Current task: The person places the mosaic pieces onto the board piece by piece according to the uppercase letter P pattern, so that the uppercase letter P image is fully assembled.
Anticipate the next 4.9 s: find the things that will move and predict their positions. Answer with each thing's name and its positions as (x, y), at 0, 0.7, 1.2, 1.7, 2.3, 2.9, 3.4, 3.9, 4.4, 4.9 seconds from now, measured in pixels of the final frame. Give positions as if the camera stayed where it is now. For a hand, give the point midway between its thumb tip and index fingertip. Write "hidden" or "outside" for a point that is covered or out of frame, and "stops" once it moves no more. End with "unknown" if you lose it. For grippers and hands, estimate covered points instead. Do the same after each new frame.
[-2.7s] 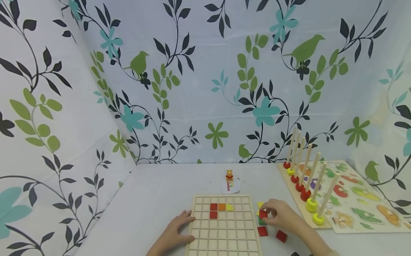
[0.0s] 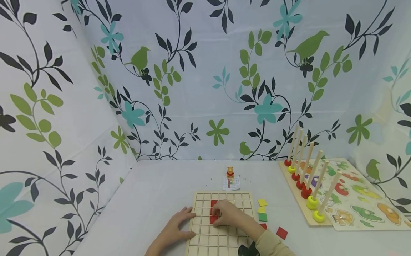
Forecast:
red square tile: (282, 233) (282, 233) (282, 233) (282, 233) (282, 232) (280, 227) (274, 219) (265, 213) (251, 209) (240, 208)
right hand: (210, 220) (229, 204) (258, 201) (274, 218) (275, 234) (273, 228) (268, 219) (259, 214) (245, 210) (235, 209)

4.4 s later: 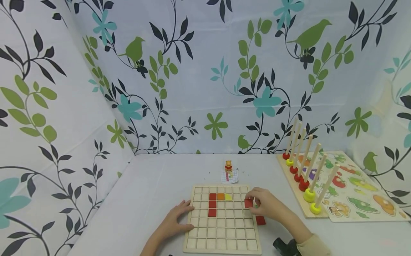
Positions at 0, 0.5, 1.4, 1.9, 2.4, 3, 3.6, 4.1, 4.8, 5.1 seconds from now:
red square tile: (249, 203) (238, 202) (217, 210) (213, 219) (213, 221) stops
right hand: (243, 203) (233, 203) (212, 211) (208, 220) (208, 222) (208, 223) (209, 219) (226, 202) (252, 202) (255, 208)

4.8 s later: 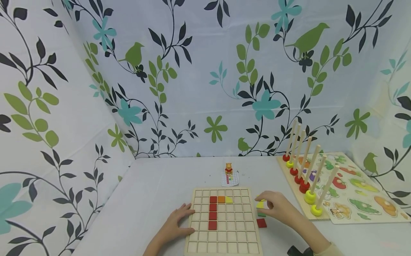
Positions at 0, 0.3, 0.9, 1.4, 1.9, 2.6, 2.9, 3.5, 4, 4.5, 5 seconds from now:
red square tile: (261, 223) (261, 223) (261, 223) (261, 224) (261, 224) (257, 218) (248, 214) (228, 213) (218, 219) (213, 234) (212, 236)
right hand: (252, 205) (255, 211) (255, 219) (256, 224) (257, 224) (251, 218) (242, 213) (224, 212) (214, 219) (208, 234) (208, 237)

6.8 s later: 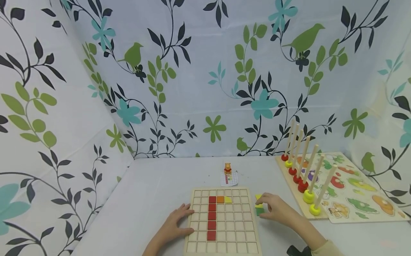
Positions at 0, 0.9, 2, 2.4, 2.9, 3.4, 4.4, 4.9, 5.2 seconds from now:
green square tile: (259, 211) (259, 212) (260, 215) (255, 209) (243, 209) (232, 209) (220, 215) stops
right hand: (253, 209) (257, 215) (256, 216) (250, 210) (238, 208) (227, 209) (217, 215) stops

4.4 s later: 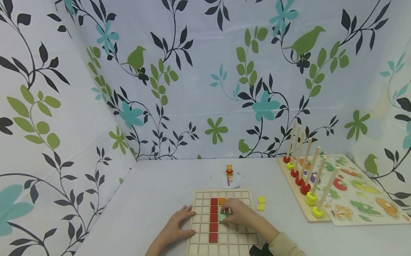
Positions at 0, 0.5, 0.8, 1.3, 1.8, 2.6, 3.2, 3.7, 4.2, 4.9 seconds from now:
right hand: (219, 217) (218, 218) (218, 217) (219, 215) (236, 198) (254, 201) (255, 207) (254, 209) (255, 211) (257, 214)

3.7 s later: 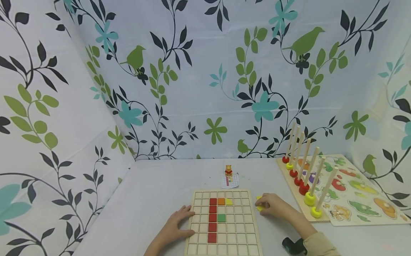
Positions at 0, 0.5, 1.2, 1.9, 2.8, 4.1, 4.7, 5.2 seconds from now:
yellow quarter-circle tile: (259, 208) (261, 210) (261, 213) (252, 207) (230, 215) stops
right hand: (253, 209) (254, 211) (256, 214) (245, 208) (224, 218) (242, 190) (253, 199) (254, 199)

